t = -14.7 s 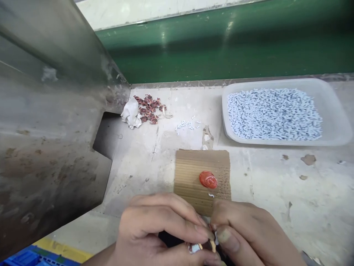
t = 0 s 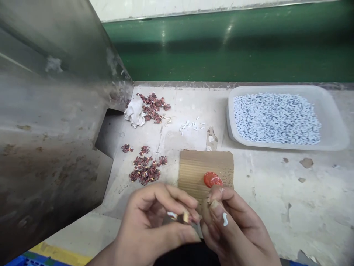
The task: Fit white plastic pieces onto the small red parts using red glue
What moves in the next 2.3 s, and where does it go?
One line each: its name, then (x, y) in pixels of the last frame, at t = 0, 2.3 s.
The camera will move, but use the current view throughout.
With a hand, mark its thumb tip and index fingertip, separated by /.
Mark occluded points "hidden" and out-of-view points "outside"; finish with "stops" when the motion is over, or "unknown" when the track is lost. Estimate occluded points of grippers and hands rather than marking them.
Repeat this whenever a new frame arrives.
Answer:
small red part: (183, 217) (149, 218)
left hand: (196, 230)/(186, 213) (187, 217)/(180, 221)

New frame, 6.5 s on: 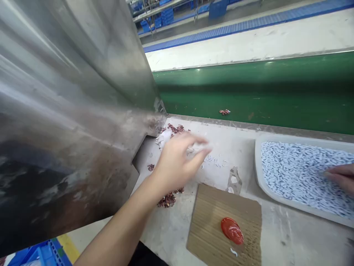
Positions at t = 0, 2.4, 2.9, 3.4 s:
small red part: hidden (162, 207) (182, 238) (179, 227)
left hand: (209, 147)/(209, 144) (166, 208)/(167, 204) outside (187, 233)/(200, 232)

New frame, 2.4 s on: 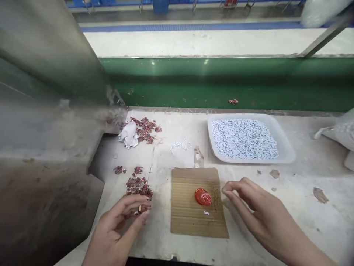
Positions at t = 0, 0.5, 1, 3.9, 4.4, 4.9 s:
small red part: (138, 210) (164, 232) (160, 221) hidden (189, 103) (189, 103)
left hand: (143, 209)/(143, 204) (210, 262)/(207, 250) (168, 224)/(180, 215) (186, 96)/(179, 98) (132, 181)/(137, 171) (145, 171)/(144, 170)

